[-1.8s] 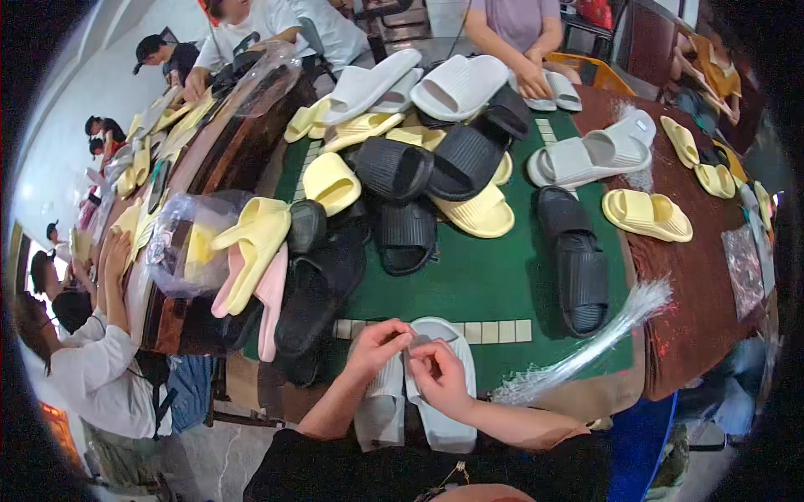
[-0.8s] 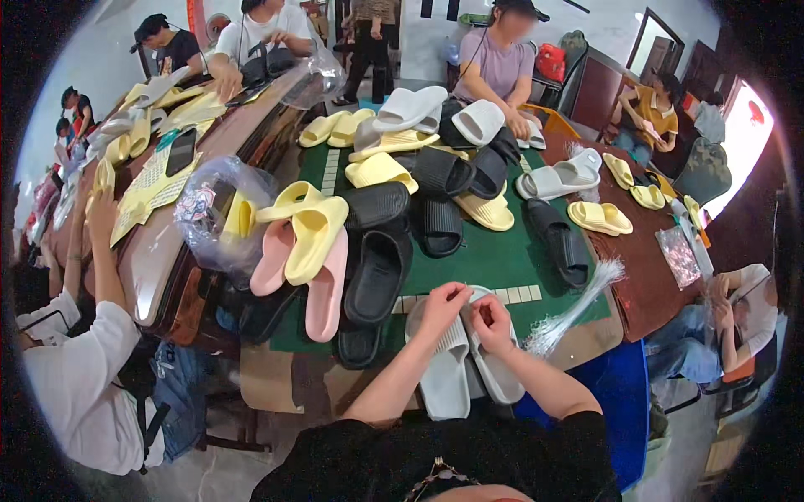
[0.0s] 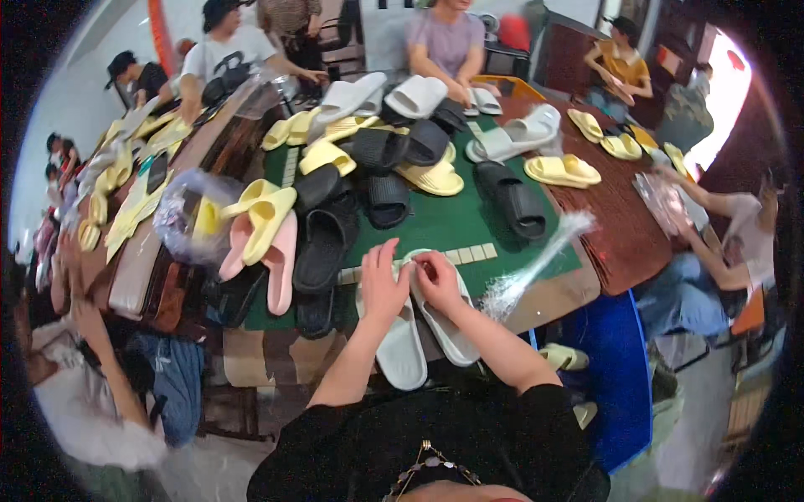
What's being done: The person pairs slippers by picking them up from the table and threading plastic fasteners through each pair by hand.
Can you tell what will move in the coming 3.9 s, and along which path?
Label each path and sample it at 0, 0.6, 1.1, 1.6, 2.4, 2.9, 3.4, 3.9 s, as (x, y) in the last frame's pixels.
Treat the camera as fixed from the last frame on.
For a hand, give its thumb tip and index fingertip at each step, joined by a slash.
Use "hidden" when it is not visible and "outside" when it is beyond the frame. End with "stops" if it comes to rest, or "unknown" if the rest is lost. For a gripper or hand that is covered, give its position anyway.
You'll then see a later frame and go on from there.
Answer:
light grey slipper: (394, 334) (381, 319) (381, 319) (374, 307) (175, 271) (211, 224) (222, 218) (219, 221)
light grey slipper: (442, 309) (429, 318) (431, 316) (432, 321) (232, 257) (255, 224) stops
left hand: (405, 264)/(396, 247) (420, 318)/(394, 285) (413, 309)/(395, 285) (401, 316)/(392, 291) (205, 272)/(186, 247) (230, 212)/(227, 187) (249, 218)/(235, 190) (395, 295)/(396, 291)
right hand: (417, 267)/(416, 261) (417, 260)/(417, 254) (421, 266)/(422, 260) (522, 255)/(524, 250) (536, 265)/(535, 262) (528, 266)/(527, 263) (529, 267)/(528, 266) (523, 228)/(530, 221)

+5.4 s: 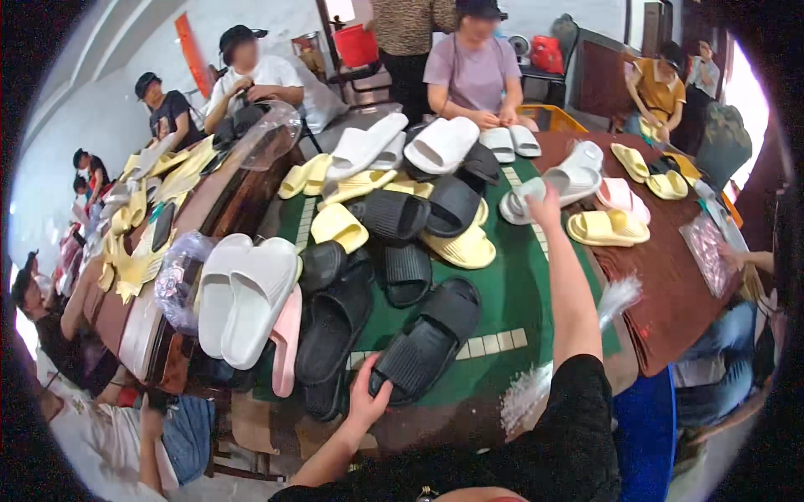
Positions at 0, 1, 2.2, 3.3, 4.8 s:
black ribbed slipper: (411, 361) (417, 358) (404, 361) (409, 356) (418, 421)
black ribbed slipper: (443, 316) (449, 314) (442, 312) (443, 311) (509, 398)
nested pair of light grey slippers: (548, 193) (518, 308) (504, 309) stops
nested pair of yellow slippers: (608, 227) (608, 227) (601, 224) (556, 279) (551, 293)
left hand: (387, 382)/(374, 356) (390, 375)/(380, 349) (379, 381)/(370, 354) (386, 369)/(375, 345) (369, 424)/(352, 402)
right hand: (523, 196)/(541, 181) (515, 301)/(525, 304) (595, 219)/(611, 211) (569, 296)/(571, 288) (505, 416)/(503, 399)

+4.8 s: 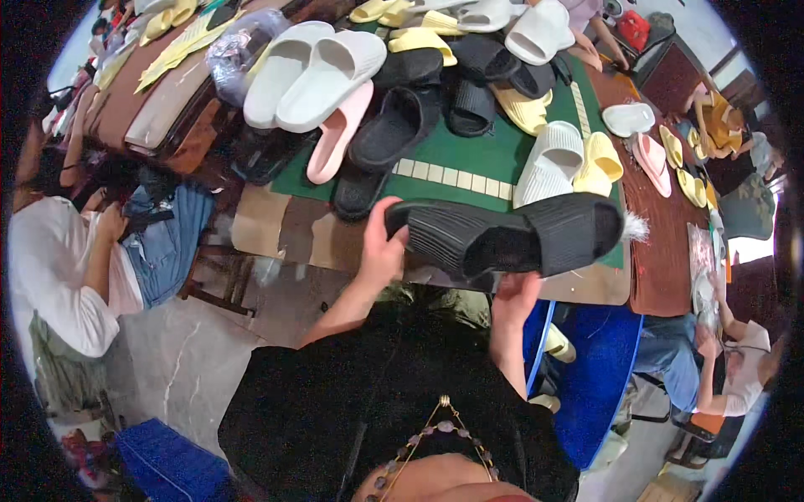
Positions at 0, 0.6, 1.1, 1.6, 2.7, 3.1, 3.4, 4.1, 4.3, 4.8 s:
black ribbed slipper: (459, 238) (433, 233) (436, 254) (438, 249) stops
black ribbed slipper: (559, 235) (496, 224) (495, 217) stops
thin clear plastic fastener: hidden hidden hidden (542, 254) (475, 253) (447, 244) (455, 271) (429, 234) (433, 236) (434, 230)
left hand: (407, 230)/(398, 200) (414, 171)/(408, 157) (441, 233)/(440, 203) (427, 223)/(438, 201) (467, 255)/(470, 247) (427, 219)/(427, 217) (410, 198)/(406, 191) (424, 191)/(409, 193) (415, 194)/(403, 197) (399, 198)/(407, 192)
right hand: (530, 268)/(529, 254) (510, 229)/(533, 205) (545, 247)/(550, 241) (539, 261)/(544, 254) (477, 258)/(491, 241) (469, 271)/(474, 272) (463, 277)/(469, 282) (435, 239)/(441, 243) stops

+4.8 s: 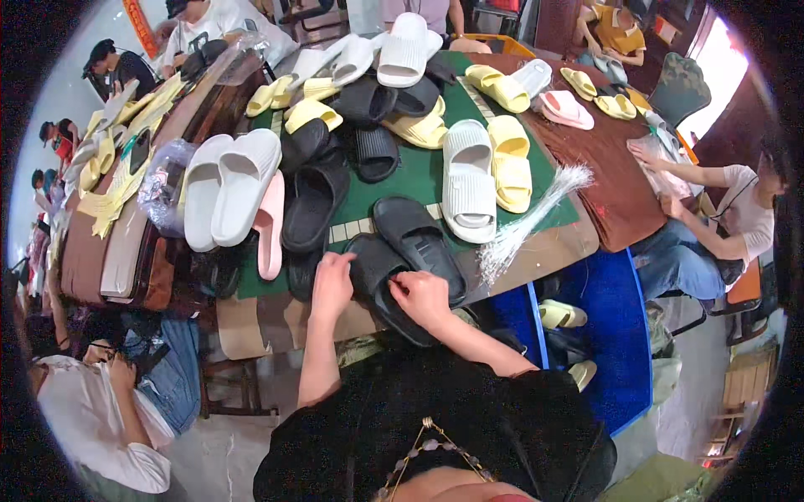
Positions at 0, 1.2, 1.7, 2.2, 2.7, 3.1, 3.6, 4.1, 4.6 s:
black ribbed slipper: (393, 289) (405, 300) stops
black ribbed slipper: (418, 245) (418, 245) (418, 245) (431, 249) (441, 254) (449, 256) (458, 260) (450, 263) (449, 262)
thin clear plastic fastener: (384, 279) (378, 233) (378, 234) (390, 205) (407, 218) (413, 219) (418, 224) (405, 224) (392, 219)
left hand: (345, 265)/(350, 256) (376, 230)/(370, 231) (374, 232)/(369, 236) (389, 207)/(378, 202) (404, 215)/(406, 216) (413, 220)/(411, 223) (414, 224)/(416, 225) (406, 223)/(405, 222) (389, 208)/(388, 212)
right hand: (392, 283)/(399, 284) (502, 276)/(506, 274) (529, 258)/(526, 261) (453, 244)/(450, 239) (434, 249)/(456, 215) (436, 243)/(467, 209) (438, 248)/(467, 213) (425, 247)/(450, 214) (432, 262)/(437, 224)

